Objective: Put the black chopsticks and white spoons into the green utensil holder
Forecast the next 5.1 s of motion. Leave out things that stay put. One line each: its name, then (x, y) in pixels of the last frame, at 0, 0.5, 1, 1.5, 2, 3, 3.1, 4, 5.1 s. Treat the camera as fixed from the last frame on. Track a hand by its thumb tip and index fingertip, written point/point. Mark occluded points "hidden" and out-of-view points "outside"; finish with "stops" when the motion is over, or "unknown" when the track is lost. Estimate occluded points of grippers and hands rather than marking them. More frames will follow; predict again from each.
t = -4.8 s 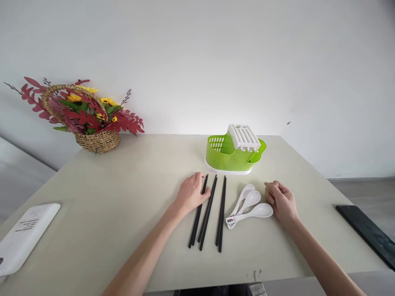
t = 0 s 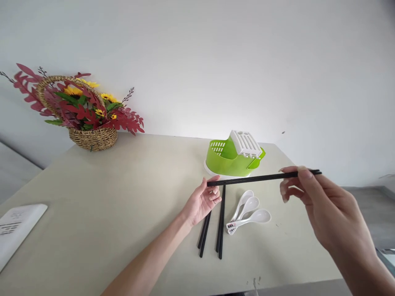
pair of black chopsticks: (264, 178) (246, 125) (224, 136) stops
pair of black chopsticks: (222, 220) (222, 220) (222, 220) (222, 220) (222, 220) (222, 220) (222, 220) (214, 221) (216, 185)
left hand: (206, 177)/(219, 178) (201, 175)/(215, 182) (200, 177)/(209, 181) (202, 178)/(208, 182) (202, 178)/(208, 181) (195, 176)/(200, 178) (195, 176)/(200, 178) (195, 176)/(200, 178) (218, 182)/(229, 191)

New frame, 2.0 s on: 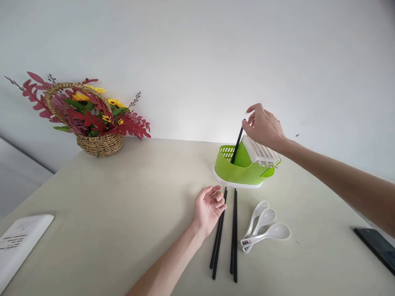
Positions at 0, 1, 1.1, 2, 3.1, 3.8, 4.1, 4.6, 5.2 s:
pair of black chopsticks: (235, 234) (235, 234) (235, 234) (226, 234) (231, 198) (232, 182) (235, 183) (233, 181) (267, 123)
left hand: (213, 187)/(219, 189) (205, 184)/(210, 187) (205, 184)/(210, 186) (206, 184)/(211, 187) (232, 192)/(244, 203) (227, 191)/(240, 200) (228, 193)/(239, 202) (227, 194)/(238, 202) (215, 182)/(229, 192)
right hand: (244, 122)/(246, 113) (249, 201)/(241, 207) (249, 202)/(239, 207) (239, 208)/(236, 211) (245, 174)/(243, 181) (246, 158)/(242, 143) (233, 156)/(238, 164) (231, 160)/(232, 173) (275, 96)/(265, 116)

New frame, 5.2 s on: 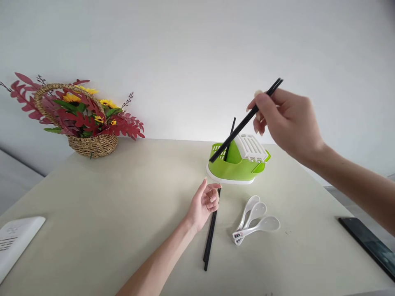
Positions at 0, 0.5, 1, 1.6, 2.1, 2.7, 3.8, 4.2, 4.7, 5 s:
pair of black chopsticks: hidden (229, 136) (223, 139) (219, 136) stops
pair of black chopsticks: (212, 229) (212, 229) (212, 229) (212, 229) (212, 229) (212, 229) (230, 175) (230, 177) (240, 109) (234, 111)
left hand: (207, 179)/(221, 188) (207, 181)/(213, 186) (207, 182)/(213, 187) (206, 182)/(212, 186) (206, 182)/(210, 187) (199, 181)/(197, 192) (222, 190)/(220, 207) (219, 189)/(223, 207) (212, 184)/(223, 194) (216, 186)/(225, 198)
right hand: (255, 96)/(249, 115) (232, 119)/(235, 131) (226, 126)/(229, 136) (225, 121)/(227, 115) (217, 155)/(218, 156) (226, 197)/(222, 199) (236, 166)/(232, 157) (228, 158)/(232, 173) (246, 89)/(232, 112) (239, 98)/(231, 117)

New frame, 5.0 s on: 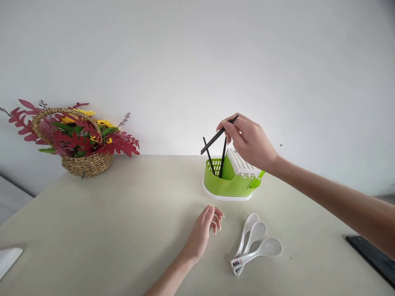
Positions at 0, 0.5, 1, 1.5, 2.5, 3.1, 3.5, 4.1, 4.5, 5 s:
pair of black chopsticks: (219, 134) (232, 130) (223, 147) (210, 157) (215, 159) (215, 155) stops
white soup spoon: (258, 252) (258, 252) (258, 252) (258, 252) (258, 252) (258, 252) (258, 252) (260, 251) (259, 260) (261, 262)
left hand: (212, 206)/(223, 219) (216, 208)/(225, 223) (216, 209)/(225, 223) (218, 210)/(226, 225) (223, 214)/(229, 228) (224, 215)/(229, 229) (232, 223)/(231, 234) (234, 225)/(233, 237) stops
right hand: (225, 121)/(221, 136) (240, 111)/(235, 127) (227, 127)/(224, 141) (205, 146)/(208, 155) (205, 147)/(209, 143) (219, 163)/(215, 160) (261, 225)/(252, 224) (284, 247)/(279, 248) (278, 244)/(273, 245) (276, 245)/(273, 244)

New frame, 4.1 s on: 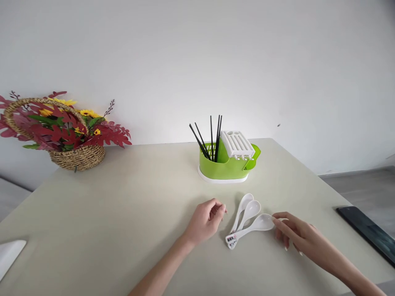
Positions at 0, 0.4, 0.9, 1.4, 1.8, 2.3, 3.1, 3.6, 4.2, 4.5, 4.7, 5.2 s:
white soup spoon: (252, 227) (251, 234) (253, 236) (252, 237) (252, 237) (253, 235) (253, 237) (258, 238) (267, 188) (248, 136) (229, 135) (206, 149)
right hand: (274, 222)/(270, 223) (269, 220)/(265, 221) (267, 221)/(265, 220) (267, 221)/(265, 220) (266, 220)/(264, 219) (264, 219)/(262, 220) (260, 220)/(261, 222) (264, 220)/(263, 222) (290, 175)/(289, 183) (272, 134)/(271, 134) (249, 130)/(249, 132) (214, 143)/(217, 148)

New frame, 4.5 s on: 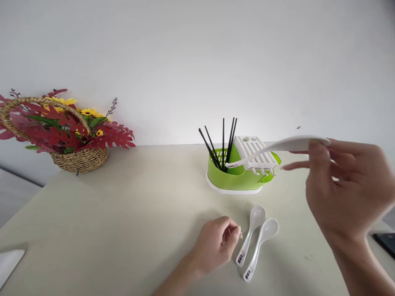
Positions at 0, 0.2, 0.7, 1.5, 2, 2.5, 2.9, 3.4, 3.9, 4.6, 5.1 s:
white soup spoon: (275, 146) (249, 144) (219, 157) (211, 158) stops
white soup spoon: (260, 242) (260, 242) (260, 242) (260, 242) (260, 242) (260, 242) (260, 242) (260, 242) (260, 244) (297, 185) (252, 131)
right hand: (313, 149)/(309, 146) (278, 140)/(277, 142) (230, 153)/(233, 158) (213, 159)/(212, 155) (248, 190)/(256, 198) (289, 224)/(298, 234) (286, 229)/(291, 236) (274, 228)/(274, 226) (276, 229)/(272, 230) (334, 181)/(329, 184) (285, 119)/(281, 116)

